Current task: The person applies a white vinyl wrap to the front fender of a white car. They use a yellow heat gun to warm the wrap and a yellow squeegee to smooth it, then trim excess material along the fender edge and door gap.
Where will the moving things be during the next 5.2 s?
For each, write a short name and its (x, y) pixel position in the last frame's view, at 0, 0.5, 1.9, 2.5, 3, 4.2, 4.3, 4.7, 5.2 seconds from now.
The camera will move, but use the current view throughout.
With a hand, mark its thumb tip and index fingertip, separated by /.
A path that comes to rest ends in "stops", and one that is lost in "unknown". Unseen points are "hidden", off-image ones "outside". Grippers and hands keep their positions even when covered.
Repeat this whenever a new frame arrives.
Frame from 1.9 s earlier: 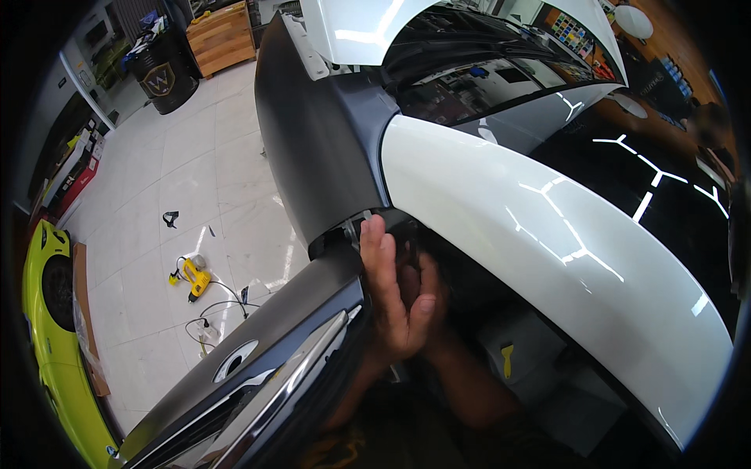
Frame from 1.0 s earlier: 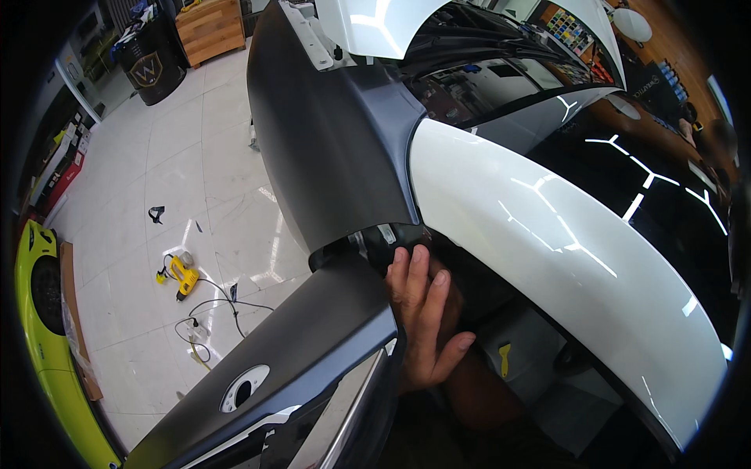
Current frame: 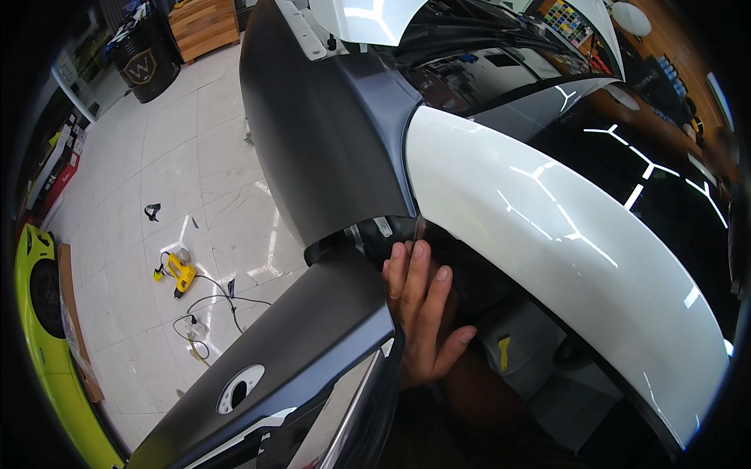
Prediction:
silver and yellow utility knife: (419, 231) (418, 230) (421, 228) hidden hidden (415, 229) (429, 244) (519, 348) (476, 229)
right hand: (410, 276)/(411, 245) (404, 276)/(409, 240) (406, 278)/(409, 247) (409, 287)/(416, 254) (411, 289)/(420, 260) (408, 288)/(421, 263) (414, 288)/(427, 262) (513, 367)/(520, 337) (513, 288)/(516, 254)

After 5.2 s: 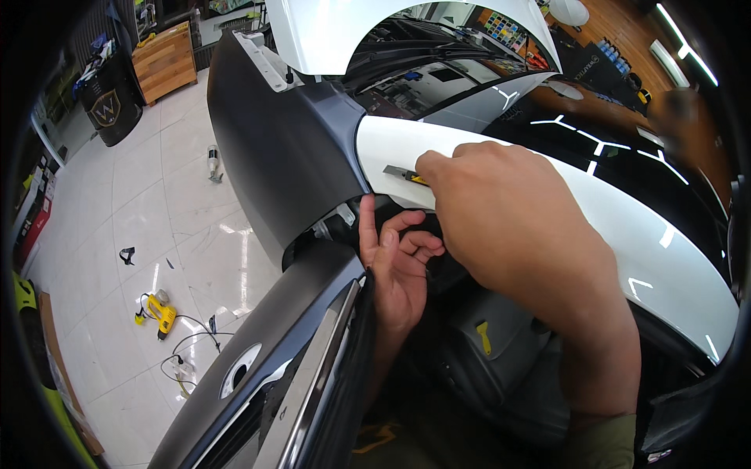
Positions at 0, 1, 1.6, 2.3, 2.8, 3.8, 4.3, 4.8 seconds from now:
silver and yellow utility knife: (411, 177) hidden hidden hidden hidden (407, 190) (402, 191) (398, 193)
left hand: (381, 234)/(369, 199) (390, 239)/(374, 196) (387, 243)/(376, 212) (394, 231)/(375, 193) (401, 228)/(372, 195) (369, 184)/(365, 182) (378, 184)/(372, 180) (383, 187)/(375, 182)
right hand: (447, 214)/(443, 190) (406, 243)/(406, 237) (399, 220)/(402, 212) (414, 238)/(421, 226) (405, 225)/(416, 213) (447, 216)/(460, 200) (419, 217)/(422, 201) (415, 173)/(422, 163)

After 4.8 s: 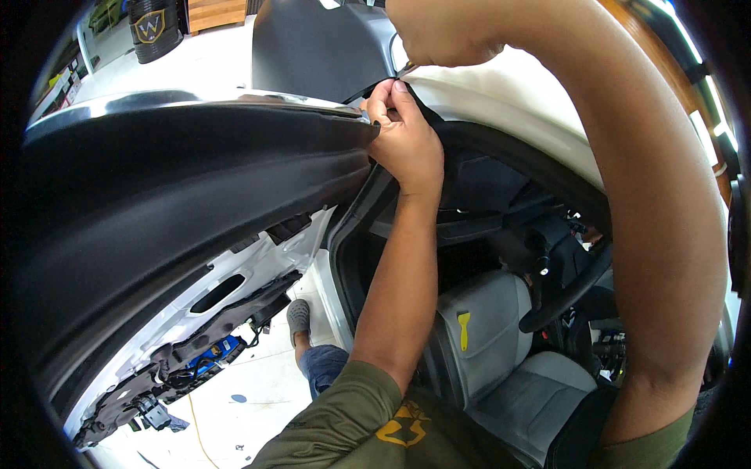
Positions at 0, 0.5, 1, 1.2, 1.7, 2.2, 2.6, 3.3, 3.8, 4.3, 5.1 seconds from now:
silver and yellow utility knife: (408, 68) (399, 35) (415, 64) (412, 69) (412, 70) (405, 70) (397, 72) (415, 56) (411, 50) (423, 92) (423, 127)
left hand: (392, 80)/(384, 81) (384, 77)/(380, 81) (380, 78)/(382, 85) (381, 79)/(382, 85) (381, 77)/(380, 83) (388, 79)/(381, 84) (386, 78)/(385, 85) (384, 75)/(381, 78) (391, 81)/(385, 87) (388, 142)/(378, 128) (373, 119)/(368, 93)
right hand: (430, 46)/(438, 48) (467, 57)/(460, 57) (466, 65)/(438, 51) (470, 76)/(438, 60) (467, 71)/(435, 54) (450, 90)/(466, 88) (453, 96)/(466, 89) (472, 82)/(473, 71) (454, 61)/(449, 47) (458, 127)/(467, 132) (456, 180)/(442, 128)

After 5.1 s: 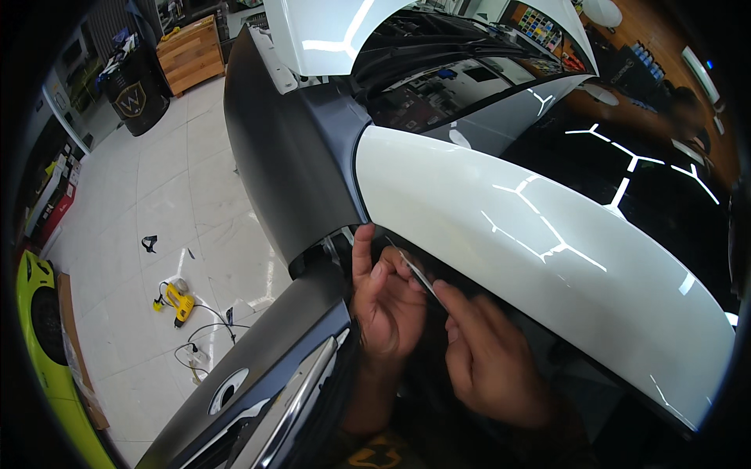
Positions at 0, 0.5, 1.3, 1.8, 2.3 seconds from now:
silver and yellow utility knife: (424, 281) (429, 292) (410, 283) (411, 284) (406, 292)
left hand: (375, 266)/(366, 221) (363, 267)/(369, 220) (368, 273)/(376, 222) (370, 272)/(377, 223) (387, 283)/(403, 251)
right hand: (458, 333)/(442, 285) (440, 384)/(433, 321) (418, 304)/(414, 286) (416, 301)/(414, 282) (405, 294)/(401, 276)

